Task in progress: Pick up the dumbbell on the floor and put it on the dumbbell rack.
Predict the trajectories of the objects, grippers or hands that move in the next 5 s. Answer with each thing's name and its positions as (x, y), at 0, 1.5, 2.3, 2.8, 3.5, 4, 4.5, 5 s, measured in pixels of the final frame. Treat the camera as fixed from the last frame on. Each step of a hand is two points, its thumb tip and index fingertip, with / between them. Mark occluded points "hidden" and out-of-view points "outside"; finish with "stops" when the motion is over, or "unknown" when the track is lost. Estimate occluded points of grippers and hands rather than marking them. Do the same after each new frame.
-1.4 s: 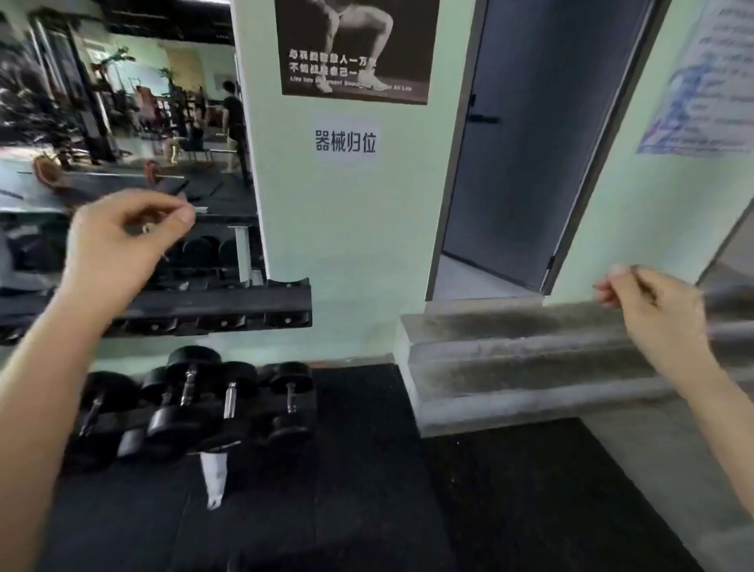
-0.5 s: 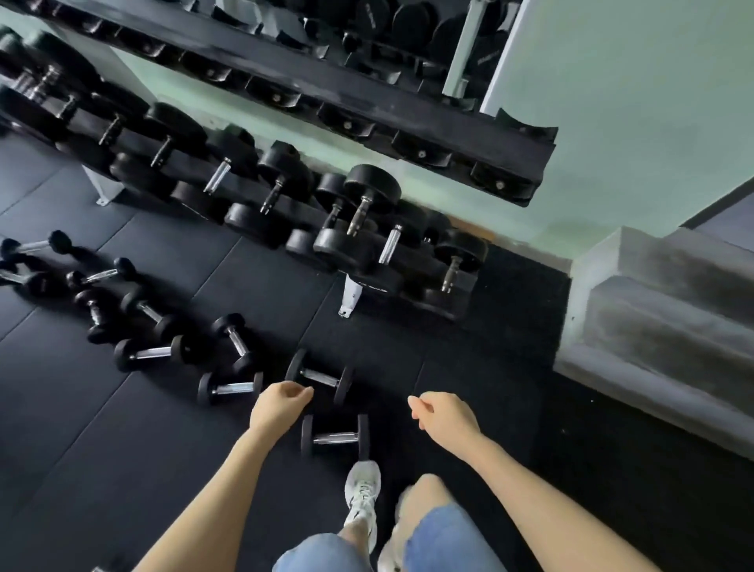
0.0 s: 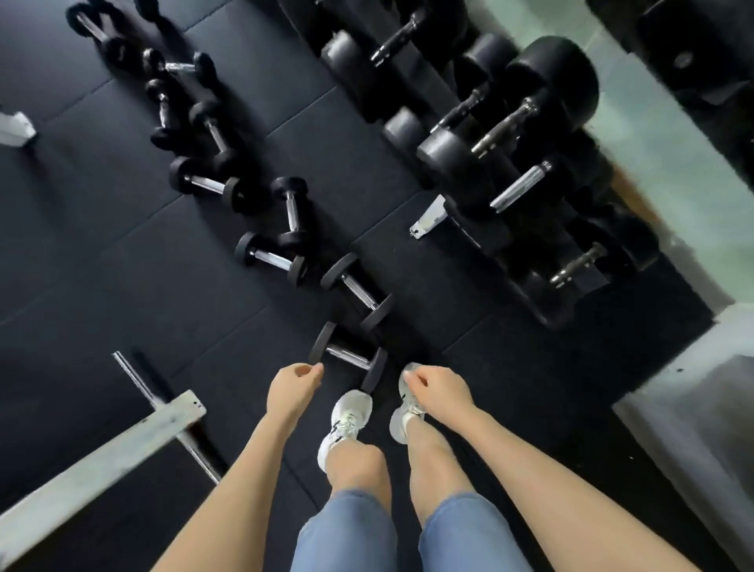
large black dumbbell: (348, 356) (345, 357) (372, 411) (464, 333) outside outside outside outside
left hand: (322, 366)/(326, 384) (339, 347)/(341, 352) (375, 371)/(364, 376) (490, 289)/(476, 284) outside outside outside outside
right hand: (408, 370)/(421, 399) (346, 366)/(353, 364) (357, 427)/(373, 422) (435, 347)/(440, 363) outside outside outside outside

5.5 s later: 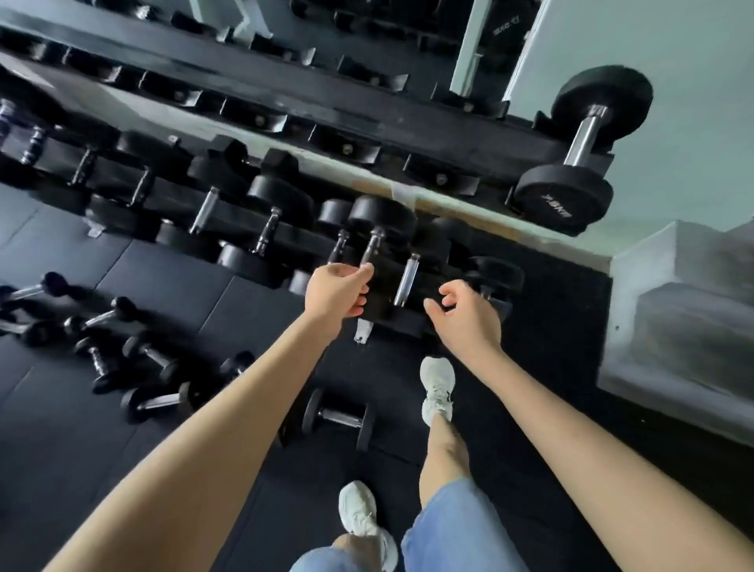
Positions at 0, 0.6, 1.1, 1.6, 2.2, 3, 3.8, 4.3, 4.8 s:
large black dumbbell: (339, 419) (339, 419) (339, 419) (339, 420) (344, 437) (335, 390) (413, 208) (460, 161) (458, 173)
left hand: (372, 263)/(368, 274) (276, 461)/(287, 475) (314, 431)/(323, 437) (332, 413)/(332, 416) (336, 429)/(335, 428) (325, 366)/(320, 361) (418, 155)/(418, 140) (472, 100)/(472, 90) (473, 103)/(469, 103)
right hand: (427, 297)/(439, 289) (346, 471)/(353, 464) (349, 433)/(358, 421) (341, 431)/(348, 418) (345, 446)/(351, 435) (308, 409)/(321, 399) (398, 181)/(398, 180) (446, 125)/(452, 119) (445, 125)/(451, 123)

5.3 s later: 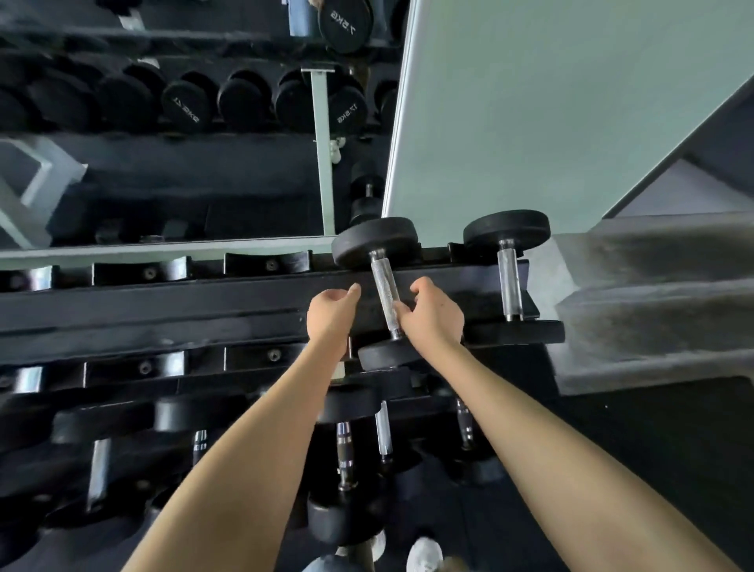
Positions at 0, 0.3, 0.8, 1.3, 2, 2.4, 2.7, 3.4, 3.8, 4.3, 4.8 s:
small black dumbbell: outside outside outside outside outside outside outside outside outside (250, 405) (252, 302)
left hand: (358, 283)/(359, 296) (309, 393)/(313, 410) outside outside outside outside outside outside outside (254, 367)/(240, 377) (270, 273)/(258, 277)
right hand: (396, 298)/(415, 286) (389, 406)/(401, 388) outside outside outside outside outside outside outside (250, 431)/(274, 446) (245, 318)/(253, 340)

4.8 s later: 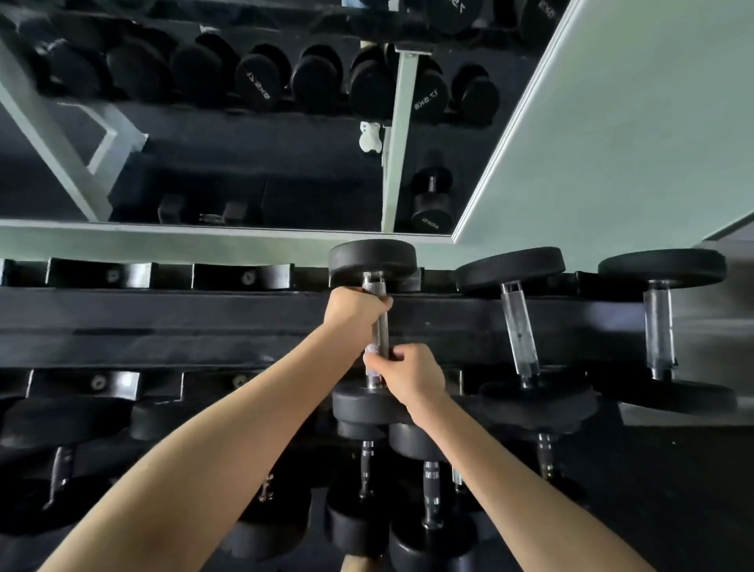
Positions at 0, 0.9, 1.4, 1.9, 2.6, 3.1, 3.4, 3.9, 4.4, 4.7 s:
left hand: (393, 298)/(379, 301) (374, 309)/(360, 305) outside outside outside outside outside outside outside outside
right hand: (367, 349)/(378, 377) (386, 360)/(403, 350) outside outside outside outside outside outside outside outside

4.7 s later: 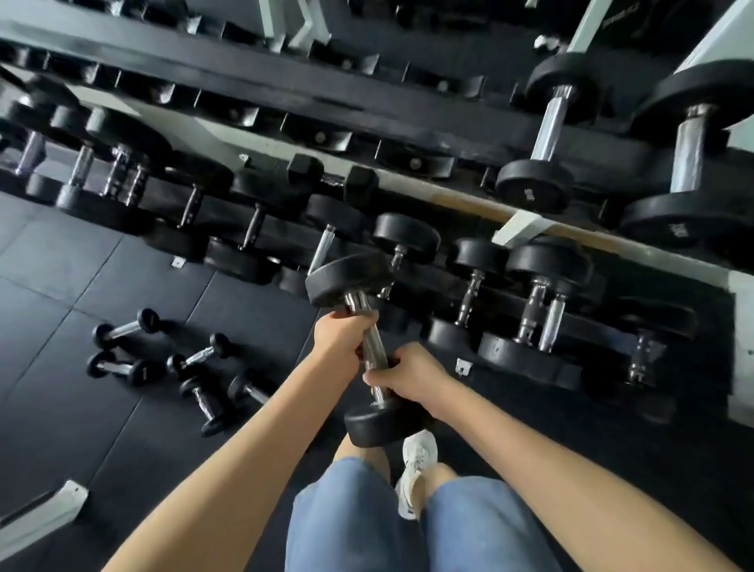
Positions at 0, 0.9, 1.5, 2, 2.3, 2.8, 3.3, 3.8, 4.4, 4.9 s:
small black dumbbell: (370, 348) (415, 110) (428, 110) (424, 99) stops
small black dumbbell: (270, 440) (270, 440) (270, 440) (270, 440) (270, 440) (270, 440) (270, 440) (270, 440) (274, 440) (243, 450)
left hand: (378, 317)/(369, 315) (429, 88)/(428, 90) (443, 88)/(433, 90) (389, 100)/(391, 103) (308, 213)/(308, 212) (184, 412)/(189, 414) (191, 457)/(188, 461) (251, 445)/(260, 454) (268, 436)/(277, 440) (246, 441)/(250, 447)
right hand: (361, 375)/(378, 380) (403, 122)/(406, 137) (416, 119)/(420, 135) (427, 123)/(448, 129) (372, 236)/(387, 239) (254, 394)/(271, 389) (227, 446)/(243, 439) (262, 446)/(272, 432) (282, 447)/(285, 434) (253, 457)/(261, 455)

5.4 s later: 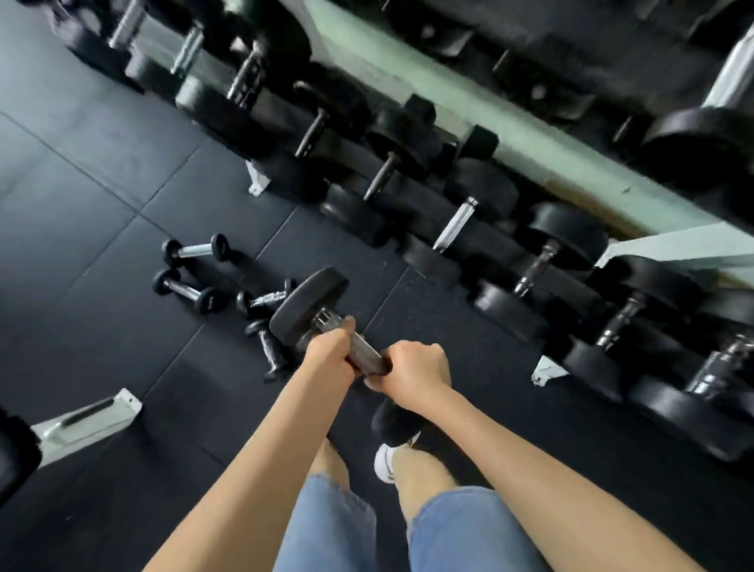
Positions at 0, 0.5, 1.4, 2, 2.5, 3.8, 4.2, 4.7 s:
small black dumbbell: (356, 350) (548, 151) outside outside outside hidden hidden hidden
small black dumbbell: (332, 358) (332, 358) (332, 358) (332, 358) (332, 358) (332, 358) (332, 358) (325, 379)
left hand: (354, 315)/(353, 326) (540, 134)/(541, 138) (609, 6)/(590, 10) outside (418, 159)/(416, 165) (321, 348)/(322, 357) (326, 348)/(326, 347) (320, 371)/(319, 368)
right hand: (364, 372)/(380, 369) (518, 193)/(527, 218) (567, 30)/(572, 48) outside/(621, 27) (464, 224)/(476, 233) (326, 367)/(342, 349) (334, 365)/(340, 361) (327, 387)/(336, 388)

